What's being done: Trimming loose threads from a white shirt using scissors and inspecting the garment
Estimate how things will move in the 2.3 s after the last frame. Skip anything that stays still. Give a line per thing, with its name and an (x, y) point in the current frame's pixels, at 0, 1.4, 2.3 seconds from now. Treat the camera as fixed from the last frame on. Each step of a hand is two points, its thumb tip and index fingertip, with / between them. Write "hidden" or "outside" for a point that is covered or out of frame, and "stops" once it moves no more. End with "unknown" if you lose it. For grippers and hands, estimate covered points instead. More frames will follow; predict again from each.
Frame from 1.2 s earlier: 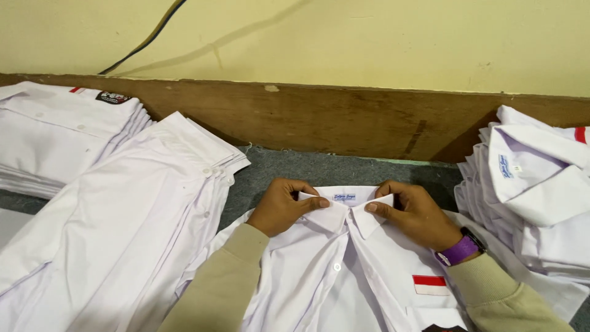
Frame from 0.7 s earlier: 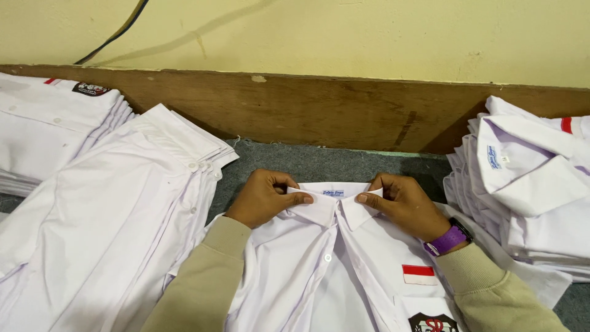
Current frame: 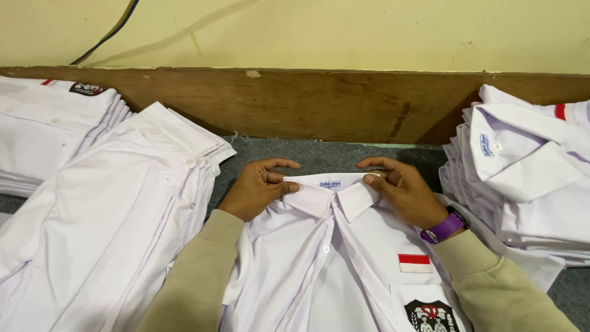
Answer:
white collared shirt with flag patch and badge: (337, 254) (335, 280) (337, 268)
left hand: (300, 187)/(300, 171) (294, 218)/(314, 217) (328, 211)/(334, 205)
right hand: (365, 179)/(358, 168) (407, 201)/(407, 202) (391, 195)/(381, 175)

